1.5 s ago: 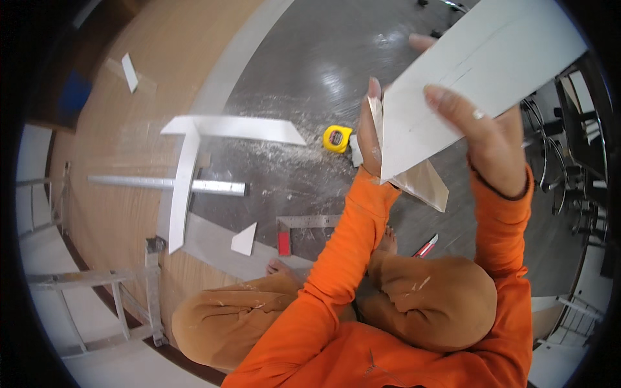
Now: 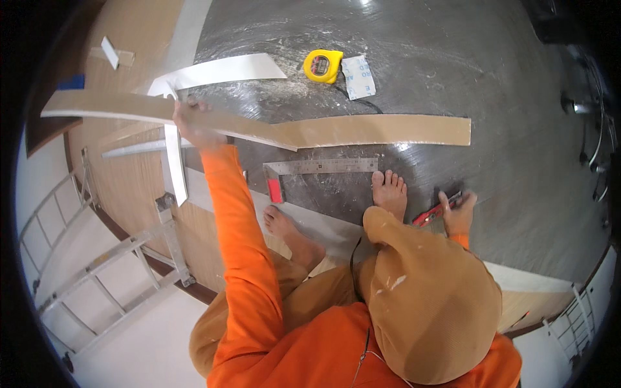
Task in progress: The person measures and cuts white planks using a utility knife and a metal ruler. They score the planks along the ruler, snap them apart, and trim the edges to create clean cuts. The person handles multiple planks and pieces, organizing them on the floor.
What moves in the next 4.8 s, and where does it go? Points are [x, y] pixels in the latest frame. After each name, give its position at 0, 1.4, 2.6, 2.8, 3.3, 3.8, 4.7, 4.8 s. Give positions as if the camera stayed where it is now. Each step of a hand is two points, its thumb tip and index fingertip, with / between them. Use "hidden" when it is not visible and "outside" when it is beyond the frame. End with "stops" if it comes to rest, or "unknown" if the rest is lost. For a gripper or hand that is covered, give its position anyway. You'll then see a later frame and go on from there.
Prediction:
red utility knife: [435, 210] [289, 131] [299, 147] [301, 148] [325, 153] [343, 130] [361, 86] [362, 86]
long white plank with brown back: [175, 112] [214, 83] [215, 90] [215, 93] [171, 101] [187, 132] [232, 99] [227, 102]
short white plank with brown back: [374, 129] [374, 129] [374, 129] [374, 129] [374, 129] [374, 126] [316, 86] [315, 84]
left hand: [178, 103]/[179, 94] [208, 55]/[203, 57] [207, 63]/[207, 63] [208, 65]/[205, 65] [159, 67]/[162, 64] [172, 124]/[177, 106] [225, 101]/[230, 98] [220, 106]/[227, 102]
right hand: [442, 193]/[458, 187] [287, 130]/[285, 122] [307, 143]/[299, 138] [311, 142]/[301, 139] [324, 146]/[318, 145] [354, 148]/[337, 121] [356, 130]/[330, 72] [354, 135]/[330, 72]

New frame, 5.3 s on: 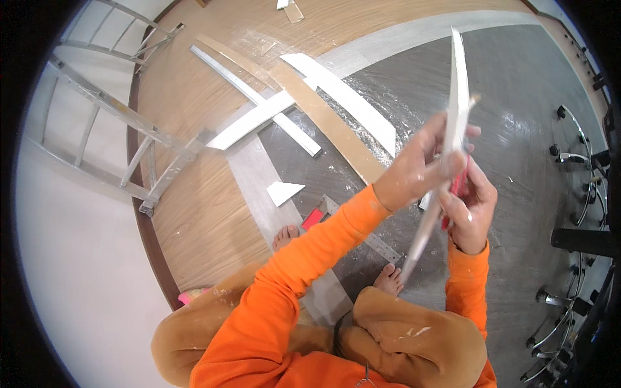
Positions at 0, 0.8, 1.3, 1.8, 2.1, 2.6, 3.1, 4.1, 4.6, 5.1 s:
red utility knife: [458, 184] [350, 133] [399, 93] [400, 153] [342, 205] [270, 201] [273, 219] [281, 209] [282, 200] [282, 211]
long white plank with brown back: [328, 121] [324, 101] [363, 67] [348, 92] stops
short white plank with brown back: [448, 155] [187, 183] [250, 129] [297, 110] [280, 139] [205, 157] [230, 168] [230, 173] [229, 169] [225, 168]
left hand: [458, 152]/[456, 105] [197, 212]/[177, 162] [267, 191]/[251, 146] [307, 169]/[301, 123] [300, 190]/[295, 151] [243, 209]/[248, 170] [262, 225]/[263, 182] [266, 218]/[259, 188] [269, 215]/[258, 186] [267, 213]/[256, 183]
right hand: [435, 198]/[441, 158] [348, 141]/[352, 124] [395, 102]/[398, 86] [389, 142]/[389, 144] [324, 206]/[329, 191] [253, 215]/[273, 198] [255, 232]/[284, 212] [259, 221]/[293, 208] [257, 212]/[292, 204] [260, 221]/[293, 212]

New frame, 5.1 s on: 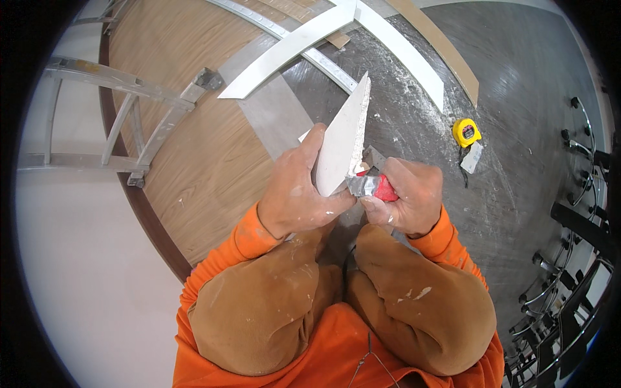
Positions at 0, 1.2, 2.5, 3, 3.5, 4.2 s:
red utility knife: [379, 187] [387, 174] [398, 180] [409, 165] [437, 153] [423, 149]
short white plank with brown back: [343, 141] [348, 153] [355, 160] [359, 171] [364, 180] [351, 157]
left hand: [355, 189]/[333, 146] [354, 199]/[349, 152] [357, 208]/[354, 154] [358, 213]/[360, 164] [358, 228]/[362, 164] [356, 197]/[348, 143]
right hand: [351, 201]/[389, 186] [354, 189]/[390, 175] [373, 192]/[401, 184] [382, 175]/[407, 174] [432, 142]/[425, 152] [429, 138]/[406, 149]

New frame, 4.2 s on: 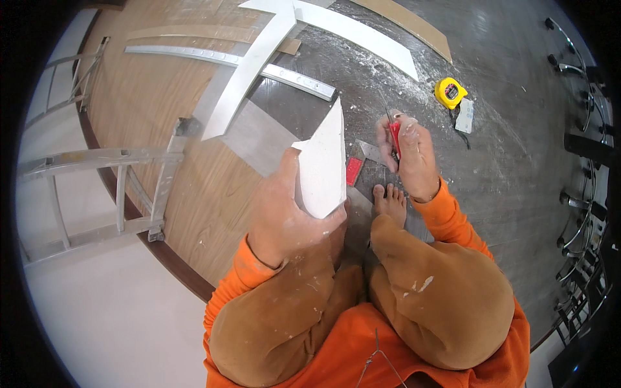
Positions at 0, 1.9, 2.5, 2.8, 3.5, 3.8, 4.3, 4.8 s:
red utility knife: [394, 133] [430, 147] [356, 191] [326, 205] [336, 206] [335, 209] [339, 219] [340, 222]
short white plank with brown back: [323, 167] [306, 227] [243, 211] [251, 224] [259, 238] [263, 241] [270, 241] [275, 240]
left hand: [341, 203]/[315, 154] [292, 239]/[347, 182] [269, 222]/[251, 217] [242, 229]/[243, 179] [248, 244]/[256, 220] [253, 247]/[258, 220] [262, 257]/[270, 217] [265, 265]/[284, 214]
right hand: [395, 121]/[379, 138] [364, 169]/[360, 155] [295, 224]/[291, 197] [303, 256]/[311, 194] [305, 254]/[328, 198] [301, 253]/[325, 199] [302, 263]/[321, 199] [305, 280]/[325, 195]

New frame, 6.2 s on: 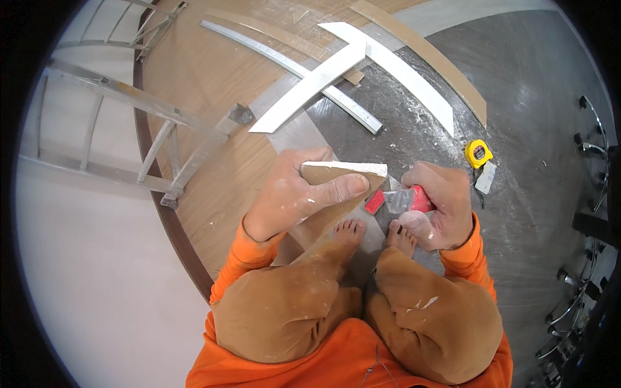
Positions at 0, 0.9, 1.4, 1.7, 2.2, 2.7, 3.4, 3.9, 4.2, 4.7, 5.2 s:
red utility knife: [412, 200] [441, 171] [427, 178] [419, 180] [411, 184] [408, 213] [393, 179] [384, 171] [396, 171] [409, 186] [398, 184]
short white plank with brown back: [335, 189] [338, 191] [339, 180] [338, 177] [347, 184] [348, 192] [240, 143] [288, 141] [327, 160] [324, 134] [358, 148]
left hand: [364, 184]/[347, 183] [367, 188]/[347, 184] [363, 174]/[325, 179] [361, 170]/[318, 174] [361, 173]/[334, 177] [365, 181]/[337, 189] [205, 80]/[213, 74] [182, 56]/[194, 51] [242, 93]/[258, 90] [272, 110]/[315, 94] [313, 128]/[342, 120]
right hand: [387, 218]/[408, 192] [400, 193]/[427, 177] [385, 169]/[395, 156] [386, 168]/[391, 156] [393, 182]/[385, 158] [386, 194]/[385, 174] [376, 182]/[372, 170] [360, 186]/[355, 176] [373, 186]/[368, 180] [392, 196]/[388, 184] [383, 202]/[391, 169]

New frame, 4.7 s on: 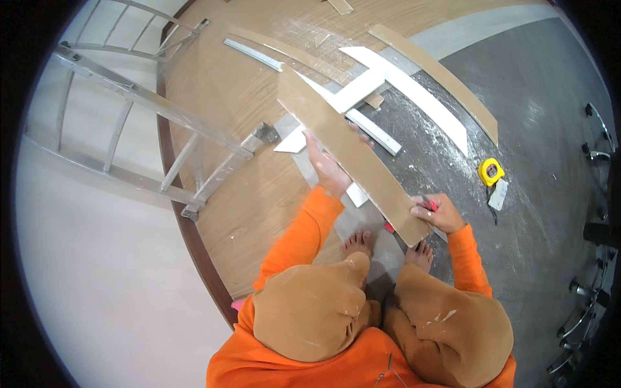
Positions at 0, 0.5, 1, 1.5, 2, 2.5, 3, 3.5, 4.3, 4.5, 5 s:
red utility knife: [428, 205] [418, 203] [483, 93] [472, 78] [470, 80] [425, 111] [440, 143] [399, 183] [437, 146] [434, 148] [489, 178]
short white plank with brown back: [351, 155] [380, 170] [457, 61] [442, 57] [441, 56] [456, 66] stops
white mitred plank: [344, 100] [344, 100] [344, 100] [344, 100] [346, 99] [316, 96] [311, 123] [320, 132] [334, 145] [335, 145] [290, 161]
white mitred plank: [414, 92] [414, 92] [414, 92] [414, 92] [414, 92] [415, 93] [395, 78] [328, 95] [424, 117] [421, 117] [426, 126]
left hand: [303, 131]/[342, 118] [339, 150]/[366, 142] [338, 142]/[335, 137] [332, 152]/[326, 132] [325, 132]/[318, 107] [315, 131]/[304, 111] [279, 122]/[325, 104] [304, 113]/[350, 94] [300, 135]/[327, 121] [302, 143]/[330, 128] [254, 156]/[278, 136]
right hand: [413, 214]/[409, 203] [404, 220]/[412, 188] [475, 103]/[482, 82] [467, 87]/[469, 70] [469, 86]/[470, 74] [419, 121]/[426, 101] [416, 142]/[418, 125] [374, 193]/[385, 162] [428, 155]/[438, 140] [424, 155]/[434, 139] [480, 168]/[479, 163]

